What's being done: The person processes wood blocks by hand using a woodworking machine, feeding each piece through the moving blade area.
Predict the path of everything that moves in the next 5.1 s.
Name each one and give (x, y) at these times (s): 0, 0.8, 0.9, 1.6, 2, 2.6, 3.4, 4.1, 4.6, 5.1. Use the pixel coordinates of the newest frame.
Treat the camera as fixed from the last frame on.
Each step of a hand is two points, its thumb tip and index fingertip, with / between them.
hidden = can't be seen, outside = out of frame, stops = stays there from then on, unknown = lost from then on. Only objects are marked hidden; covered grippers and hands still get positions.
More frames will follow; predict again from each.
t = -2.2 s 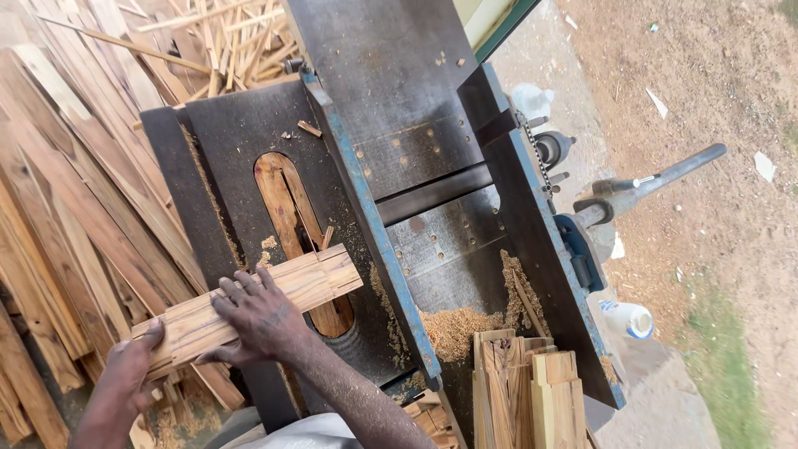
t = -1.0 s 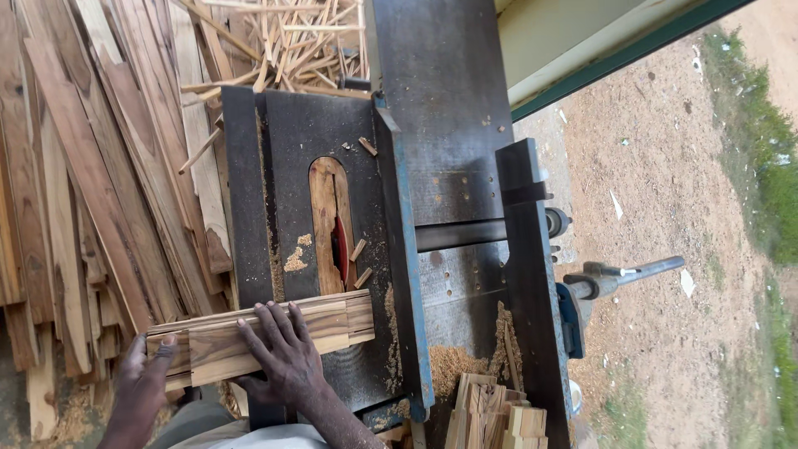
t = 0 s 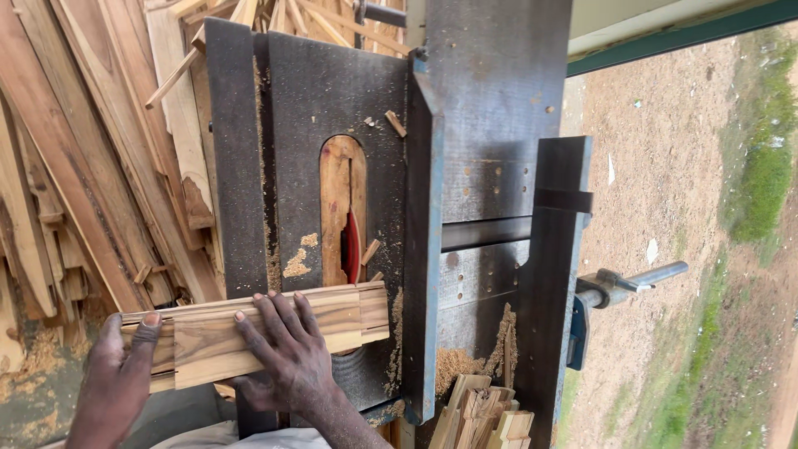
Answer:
brown grained wood block with tenons: (256, 335) (311, 409) (302, 392) (253, 335) (247, 326) (260, 296) (257, 362) (249, 332) (247, 322) (247, 312)
left hand: (154, 317)/(119, 320) outside/(195, 363) outside/(203, 342) (162, 329)/(120, 322) (150, 321)/(144, 317) (156, 281)/(157, 293) (117, 364)/(128, 335) (153, 335)/(151, 327) (153, 325)/(145, 314) (136, 305)/(137, 303)
right hand: (236, 378)/(242, 315) outside/(325, 396) (340, 443)/(323, 385) (227, 393)/(224, 342) (221, 374)/(218, 323) (223, 346)/(233, 286) (210, 429)/(198, 385) (197, 388)/(189, 345) (204, 366)/(197, 322) (202, 369)/(194, 316)

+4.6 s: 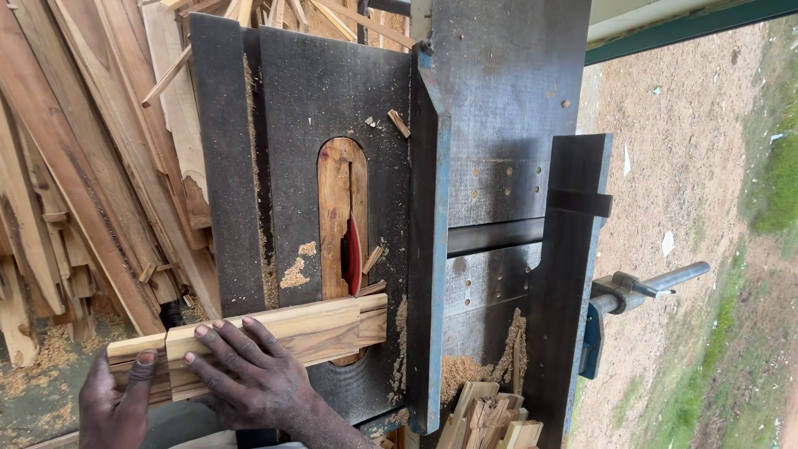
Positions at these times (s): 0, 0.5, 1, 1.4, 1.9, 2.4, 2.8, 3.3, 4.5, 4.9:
brown grained wood block with tenons: (247, 347) (246, 337) (246, 292) (249, 400) outside outside outside outside (479, 437) (436, 357)
left hand: (149, 352)/(142, 337) (130, 335)/(132, 329) (134, 293)/(146, 310) (135, 362)/(120, 359) outside outside outside outside/(197, 440) (187, 429)/(188, 375) (135, 395)/(138, 368)
right hand: (200, 400)/(192, 356) (198, 405)/(188, 352) (187, 380)/(197, 336) outside/(294, 421) (408, 445)/outside outside outside outside outside (450, 398)/(465, 381)

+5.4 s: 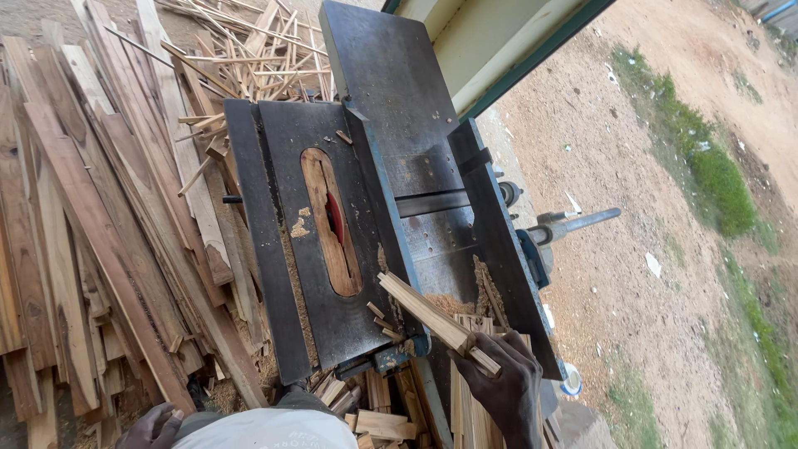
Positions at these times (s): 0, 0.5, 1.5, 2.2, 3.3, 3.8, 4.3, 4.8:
brown grained wood block with tenons: (436, 322) (455, 428) hidden hidden hidden hidden hidden hidden
pale yellow wood block with tenons: (529, 349) (529, 349) (562, 399) (293, 342) (287, 255) (297, 270) (299, 288) (315, 336)
left hand: (190, 396)/(180, 391) (223, 385)/(205, 375) outside/(444, 427) (243, 388)/(215, 395) (206, 328)/(200, 340) (191, 322)/(187, 338) (201, 286)/(201, 305) (204, 350)/(199, 329)
right hand: (455, 357)/(473, 334) outside (522, 431)/(555, 424) (318, 382)/(313, 378) (262, 346)/(265, 292) (267, 327)/(269, 275) (272, 328)/(270, 269) (286, 381)/(282, 336)

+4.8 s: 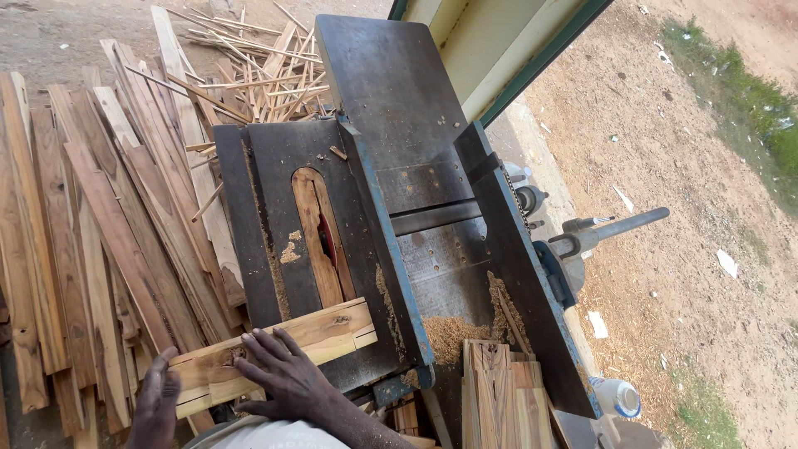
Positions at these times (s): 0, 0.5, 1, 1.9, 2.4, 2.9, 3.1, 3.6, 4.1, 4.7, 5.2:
pale yellow wood block with tenons: (272, 357) (265, 346) (257, 329) (259, 327) (294, 348) (279, 341) (281, 345) (268, 317) (263, 298) (271, 295) (319, 314)
left hand: (167, 370)/(172, 347) (188, 347)/(177, 359) (185, 338)/(189, 344) (177, 334)/(187, 352) (165, 347)/(193, 341) (195, 371)/(200, 373) (199, 361)/(200, 374) (175, 317)/(183, 335) (166, 298)/(177, 317) (169, 295)/(179, 307) (232, 321)/(229, 330)
right hand: (250, 402)/(242, 356) (241, 381)/(233, 330) (237, 359)/(234, 318) (232, 347)/(232, 304) (289, 376)/(302, 329) (339, 360)/(340, 375) (298, 389)/(307, 350) (265, 341)/(247, 289) (260, 323)/(240, 269) (260, 322)/(243, 274) (291, 348)/(279, 299)

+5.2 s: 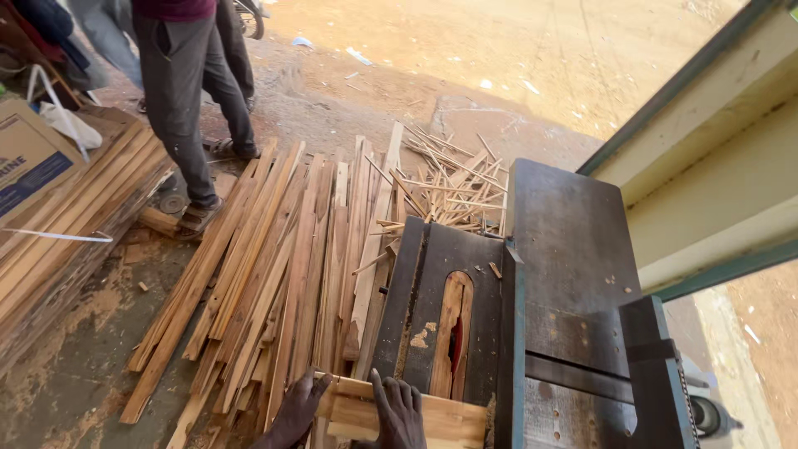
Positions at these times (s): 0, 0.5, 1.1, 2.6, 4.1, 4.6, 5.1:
pale yellow wood block with tenons: (399, 415) (367, 422) (343, 404) (344, 381) outside outside hidden
left hand: (330, 374)/(322, 380) (295, 403)/(292, 394) (284, 382)/(283, 393) (278, 356)/(265, 372) outside outside outside
right hand: (360, 431)/(376, 378) (331, 448)/(340, 440) (305, 416)/(333, 370) (317, 373)/(340, 344) outside outside outside

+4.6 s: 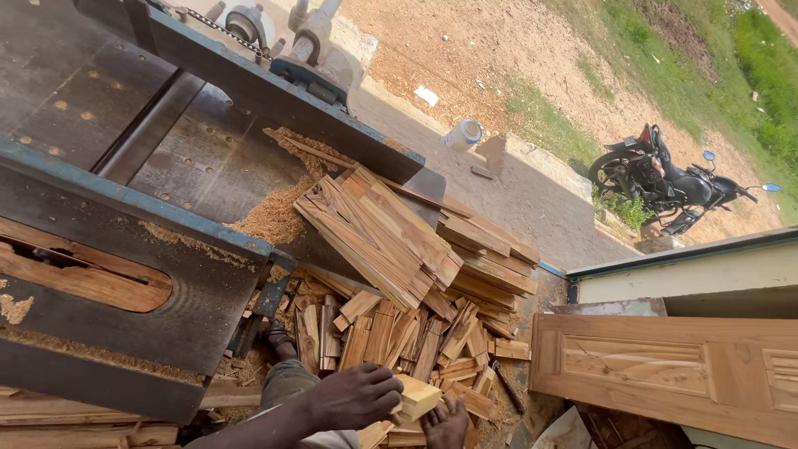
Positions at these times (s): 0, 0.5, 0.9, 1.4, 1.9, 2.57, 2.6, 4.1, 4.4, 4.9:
reddish dark-grained wood block with tenons: (364, 242) (364, 242) (363, 245) (263, 367) (177, 440) (102, 420) (97, 419) (171, 408) (148, 406) (83, 403)
left hand: (397, 412)/(390, 397) (349, 400)/(347, 380) (297, 384)/(288, 371) (223, 421)/(209, 409) outside outside outside outside outside outside
right hand: (463, 393)/(454, 392) (343, 290)/(379, 248) (377, 268)/(384, 252) (302, 353)/(293, 334) outside/(160, 436) outside/(108, 431) outside/(107, 430) outside outside/(113, 446) (143, 447)/(95, 437)

